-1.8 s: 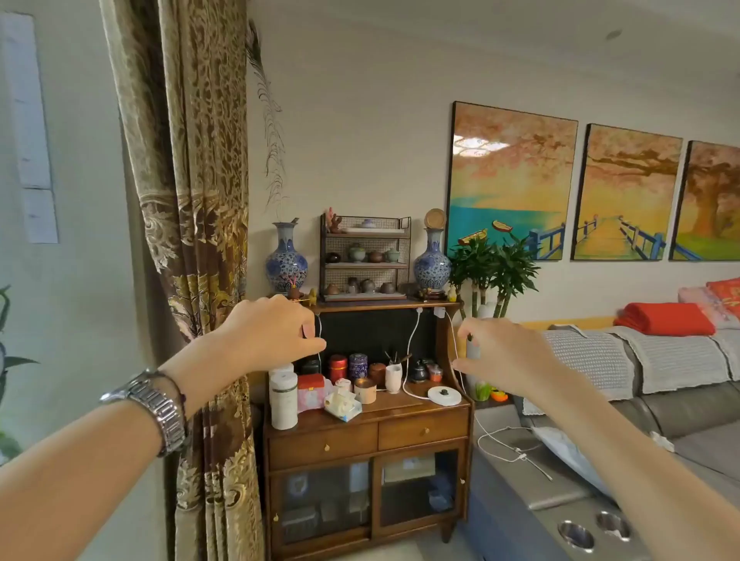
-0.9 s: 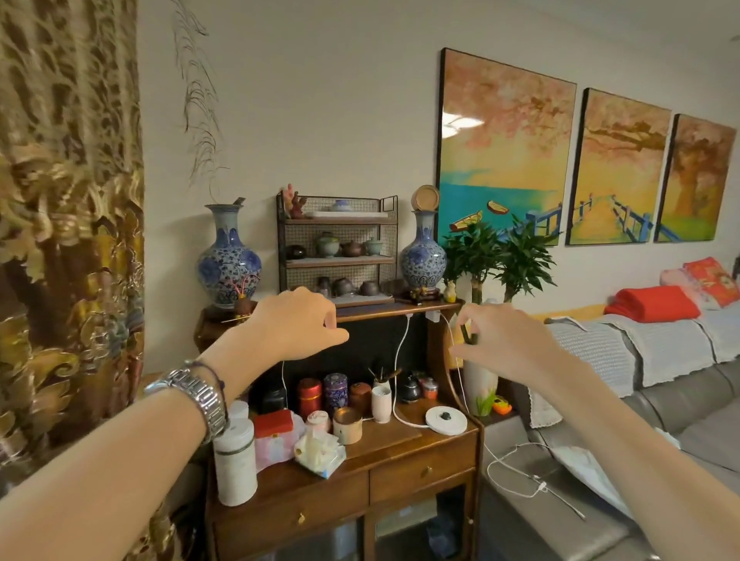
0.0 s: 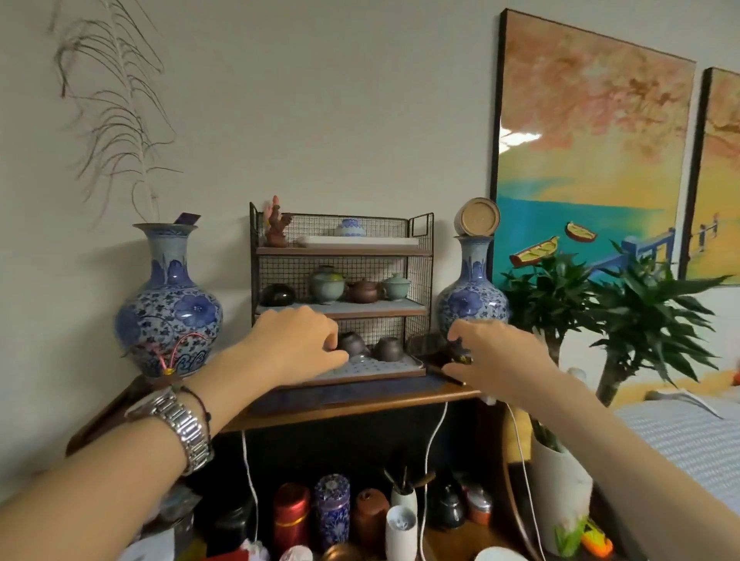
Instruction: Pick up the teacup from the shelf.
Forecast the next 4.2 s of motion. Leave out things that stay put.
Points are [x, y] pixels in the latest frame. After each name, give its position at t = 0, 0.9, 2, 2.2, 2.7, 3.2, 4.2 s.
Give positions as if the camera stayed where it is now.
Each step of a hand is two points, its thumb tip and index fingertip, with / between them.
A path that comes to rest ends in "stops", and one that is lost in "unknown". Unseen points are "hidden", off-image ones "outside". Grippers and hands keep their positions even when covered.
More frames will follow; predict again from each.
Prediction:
blue and white porcelain teacup: [350, 228] [350, 228] [350, 228] [350, 228] [351, 227] [356, 219] [375, 257]
left hand: [352, 348]/[335, 346] [357, 260]/[347, 260] [350, 247]/[342, 236] [350, 247]/[341, 238] [350, 248]/[341, 237] [350, 248]/[340, 237] [377, 277]/[361, 245]
right hand: [437, 354]/[443, 325] [383, 263]/[385, 246] [342, 233]/[345, 219] [340, 233]/[345, 221] [338, 231]/[345, 219] [349, 219]/[356, 210] [373, 251]/[372, 246]

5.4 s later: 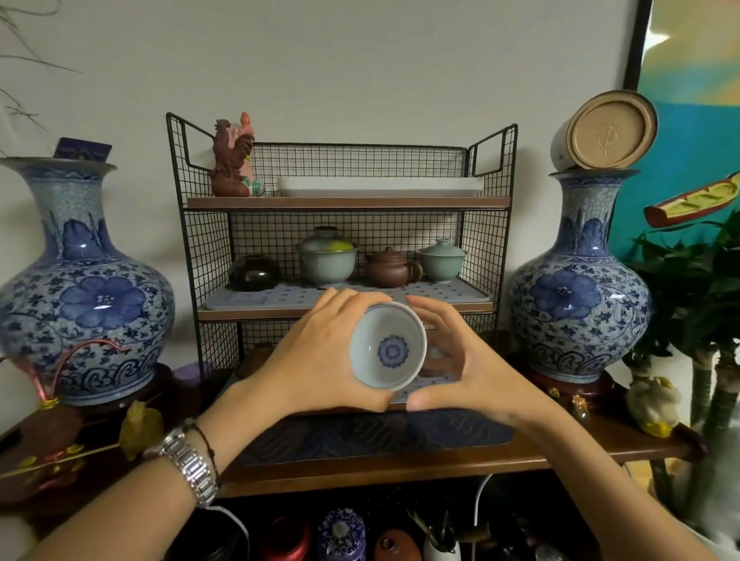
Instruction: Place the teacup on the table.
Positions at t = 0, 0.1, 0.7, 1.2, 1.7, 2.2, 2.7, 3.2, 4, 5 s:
blue and white porcelain teacup: [388, 346] [388, 356] [385, 379] [388, 383] [450, 373] [573, 406] outside hidden hidden hidden
left hand: [395, 398]/[395, 303] [392, 409]/[399, 314] [393, 430]/[390, 313] [400, 424]/[371, 318] [402, 352]/[400, 352] [489, 393]/[489, 377] outside unknown
right hand: [402, 397]/[403, 302] [399, 417]/[403, 306] [381, 418]/[405, 321] [377, 418]/[401, 330] [436, 405]/[453, 329] [550, 437]/[579, 352] outside unknown

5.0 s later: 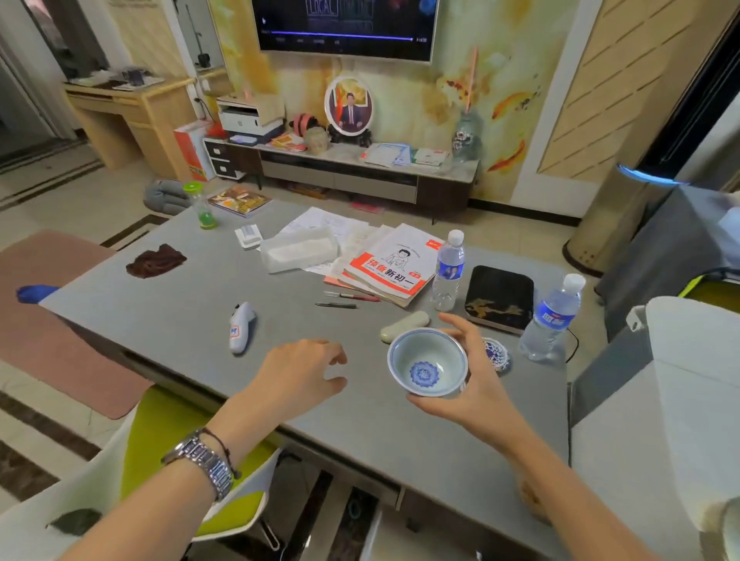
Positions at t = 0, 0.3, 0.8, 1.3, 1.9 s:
blue and white porcelain teacup: [427, 363] [412, 368] [402, 379] stops
left hand: [348, 370]/[347, 353] [362, 371]/[361, 357] [354, 384]/[362, 366] [354, 391]/[364, 372] [352, 398]/[362, 378]
right hand: [411, 397]/[436, 316] [401, 395]/[423, 333] [385, 396]/[417, 351] [386, 400]/[416, 353] [382, 402]/[417, 357]

